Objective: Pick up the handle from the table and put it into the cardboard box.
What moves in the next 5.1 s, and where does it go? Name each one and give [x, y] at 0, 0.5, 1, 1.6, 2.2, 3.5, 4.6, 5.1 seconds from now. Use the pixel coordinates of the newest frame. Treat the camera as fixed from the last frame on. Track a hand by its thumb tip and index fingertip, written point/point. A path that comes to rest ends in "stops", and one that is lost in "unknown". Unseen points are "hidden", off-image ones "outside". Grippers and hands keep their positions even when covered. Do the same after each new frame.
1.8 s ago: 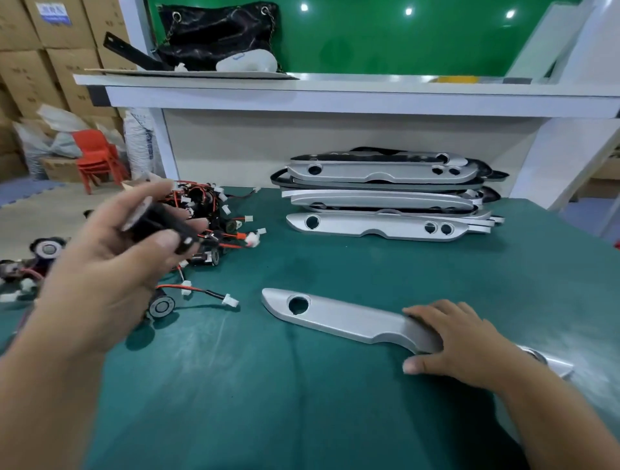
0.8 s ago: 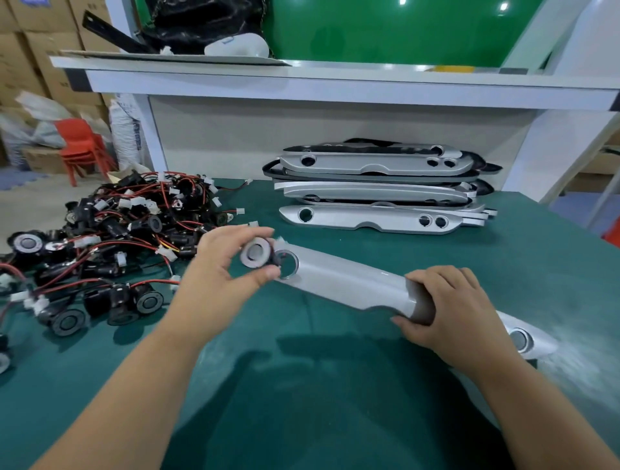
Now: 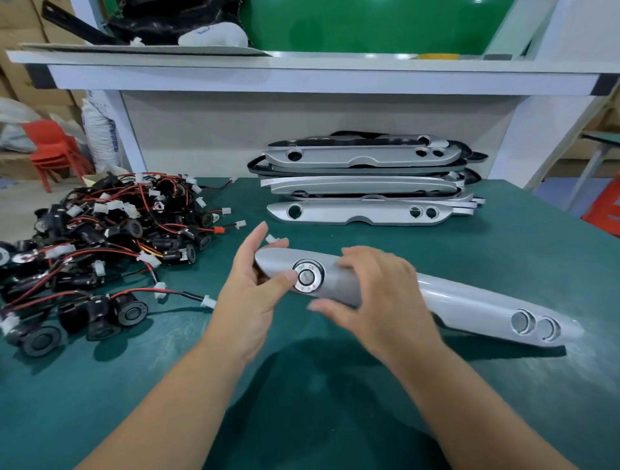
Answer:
silver plastic handle: [418, 296] [407, 296] [406, 290] [415, 295] [419, 299] [430, 308] [429, 305] outside
round button switch with wires: [307, 276] [302, 277] [308, 272] [315, 283] [316, 293] [317, 300] [322, 297] [442, 287]
left hand: [296, 274]/[272, 225] [271, 263]/[271, 230] [292, 266]/[273, 223] [302, 280]/[278, 224] [308, 285]/[291, 257] [312, 293]/[298, 277] [306, 291]/[300, 274] [424, 272]/[410, 237]
right hand: [309, 306]/[339, 268] [306, 292]/[296, 258] [307, 286]/[297, 254] [299, 299]/[321, 260] [310, 306]/[334, 267] [319, 288]/[339, 281] [328, 324]/[352, 267] outside

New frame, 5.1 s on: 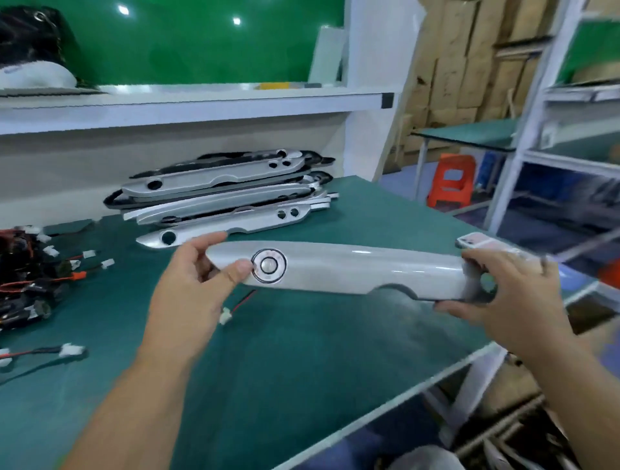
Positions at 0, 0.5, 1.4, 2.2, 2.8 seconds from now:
silver plastic handle: [373, 270] outside hidden hidden hidden
round button switch with wires: [269, 266] outside hidden hidden hidden
silver plastic handle: [218, 175] [218, 175] [218, 175] [218, 175] [238, 178]
left hand: [248, 257]/[231, 234] outside [357, 319]/[366, 311] [129, 334]/[135, 314] [132, 325]/[133, 306]
right hand: [430, 301]/[463, 253] outside [597, 379]/outside [225, 190]/[218, 163] [227, 201]/[233, 166]

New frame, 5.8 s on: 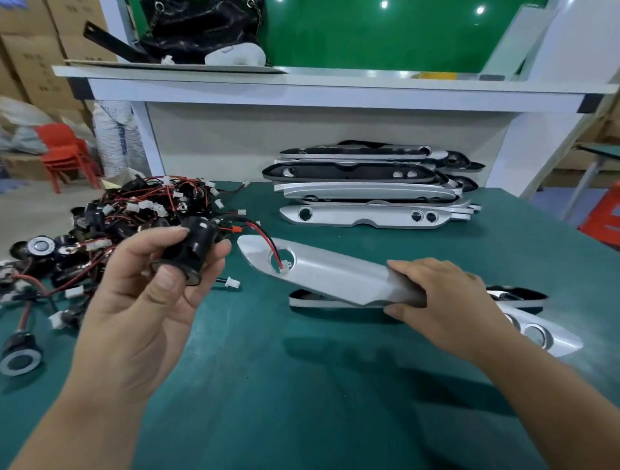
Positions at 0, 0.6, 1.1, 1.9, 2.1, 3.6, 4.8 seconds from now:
silver plastic handle: [397, 289] [381, 289] [377, 286] [394, 293] [405, 295] [413, 302] [410, 299]
round button switch with wires: [189, 250] [272, 260] [278, 264] [298, 268] [302, 275] [311, 287] [308, 285]
left hand: [174, 259]/[181, 223] [280, 250]/[296, 250] [287, 246]/[251, 211] [296, 266]/[278, 231] [301, 271]/[283, 245] [298, 277]/[292, 272] [312, 289]/[293, 260]
right hand: [382, 299]/[384, 252] [377, 308]/[379, 263] [376, 308]/[375, 264] [295, 278]/[293, 246] [303, 281]/[325, 266] [308, 298]/[333, 285] [475, 336]/[506, 298]

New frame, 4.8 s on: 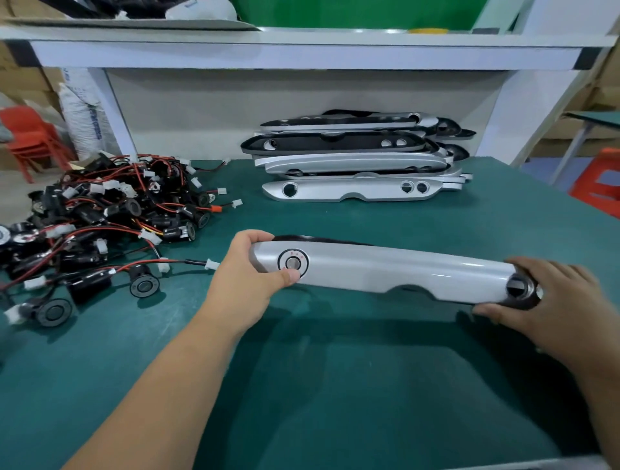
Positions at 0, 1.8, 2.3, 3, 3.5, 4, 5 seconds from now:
silver plastic handle: [402, 272] hidden outside hidden hidden hidden hidden
round button switch with wires: [293, 263] outside outside hidden hidden hidden hidden
silver plastic handle: [414, 265] [414, 265] [414, 265] [414, 265] [378, 239] [325, 276] [393, 258]
round button switch with wires: [89, 285] [89, 285] [89, 285] [89, 285] [89, 285] [89, 285] [165, 220]
left hand: [297, 267]/[274, 236] outside outside [383, 284]/[390, 266] [203, 244]/[206, 234] [228, 249]/[225, 236] [172, 243]/[147, 208]

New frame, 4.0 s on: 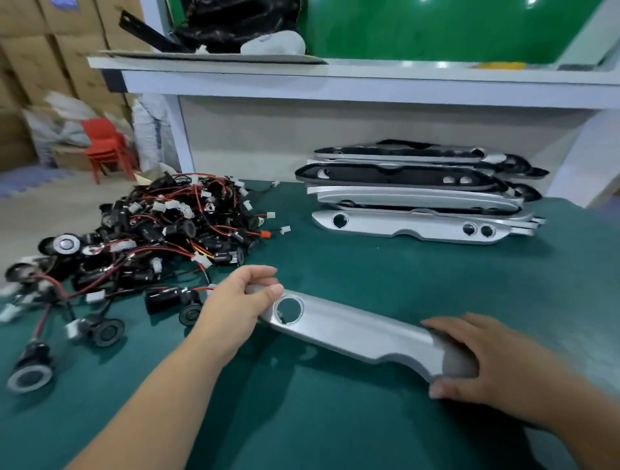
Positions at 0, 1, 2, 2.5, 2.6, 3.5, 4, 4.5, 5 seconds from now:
silver plastic handle: [392, 341] [472, 326] [454, 335] [493, 349] [491, 345] [498, 349] [509, 351] [491, 346] [499, 348]
round button switch with wires: [164, 300] [227, 257] [306, 289] [348, 306] [355, 305] [364, 310] [368, 314] [359, 310] [357, 314]
left hand: [279, 285]/[277, 271] [227, 278]/[208, 240] [297, 266]/[251, 219] [328, 291]/[316, 258] [330, 294]/[320, 258] [346, 300]/[326, 262] [354, 308]/[327, 257] [349, 301]/[323, 262] [345, 302]/[325, 277]
right hand: [438, 397]/[415, 323] [454, 342]/[478, 299] [441, 360]/[454, 304] [334, 316]/[342, 277] [340, 314]/[346, 276] [356, 316]/[355, 279] [351, 318]/[370, 287] [360, 319]/[384, 275] [347, 323]/[388, 292]

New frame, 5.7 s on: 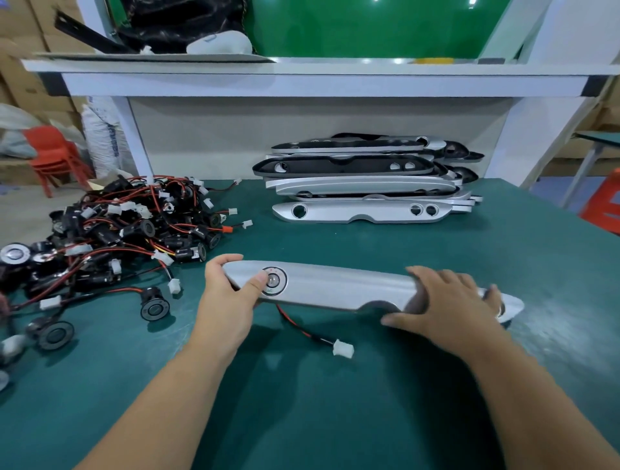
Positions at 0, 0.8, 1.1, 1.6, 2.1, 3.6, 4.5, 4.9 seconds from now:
silver plastic handle: [373, 289] [382, 299] [396, 302] hidden hidden hidden hidden hidden
round button switch with wires: [272, 281] [273, 288] [277, 298] hidden hidden hidden hidden hidden
silver plastic handle: [362, 210] [362, 210] [362, 210] [362, 210] [362, 210] [362, 210] [384, 243] [411, 271]
left hand: [263, 267]/[246, 255] [274, 287]/[245, 259] [274, 291]/[240, 255] unknown
right hand: [380, 315]/[402, 267] [429, 337]/[441, 287] [510, 340]/[544, 291] unknown

